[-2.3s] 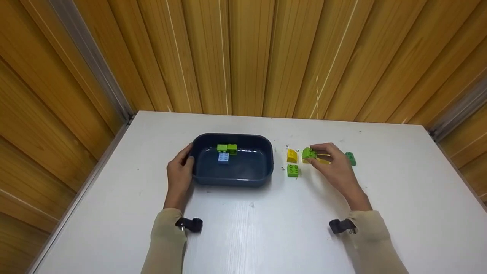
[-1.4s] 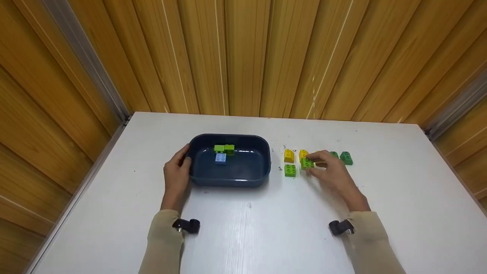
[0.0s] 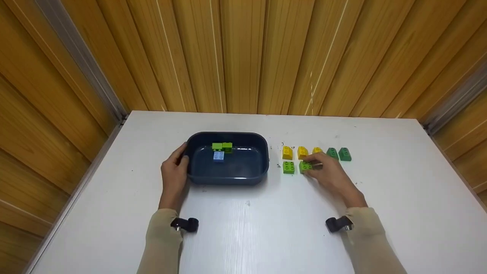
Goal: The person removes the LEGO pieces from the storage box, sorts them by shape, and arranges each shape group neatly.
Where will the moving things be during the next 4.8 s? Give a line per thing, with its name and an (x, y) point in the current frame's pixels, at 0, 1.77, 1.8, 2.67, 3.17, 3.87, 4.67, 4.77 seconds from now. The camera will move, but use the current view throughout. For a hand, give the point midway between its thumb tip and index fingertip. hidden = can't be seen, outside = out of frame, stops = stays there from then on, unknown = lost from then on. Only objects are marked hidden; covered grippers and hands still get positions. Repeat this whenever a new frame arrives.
right hand: (308, 169) (310, 166) (311, 166) (305, 163) (288, 154) (254, 148) (236, 144) (235, 144)

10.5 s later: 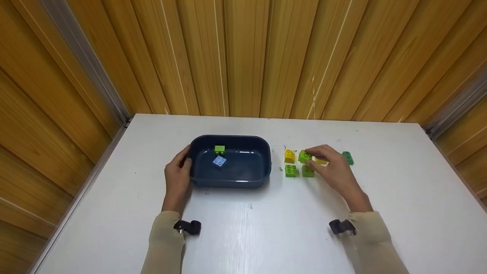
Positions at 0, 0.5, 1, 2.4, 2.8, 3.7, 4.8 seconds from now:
lime green square LEGO brick: hidden (318, 157) (327, 162) (325, 172) stops

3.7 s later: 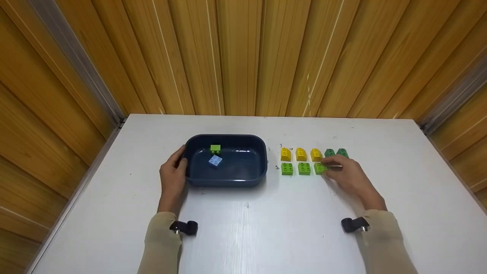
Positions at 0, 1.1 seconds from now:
right hand: (327, 170) (318, 158)

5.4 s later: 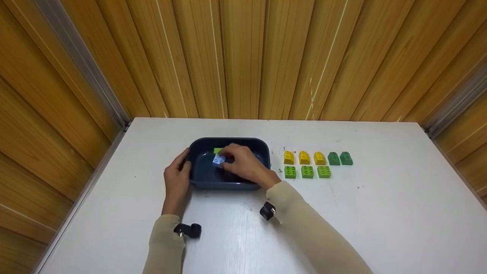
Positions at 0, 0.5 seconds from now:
light blue square LEGO brick: (219, 160) (230, 159)
right hand: (224, 163) (234, 163)

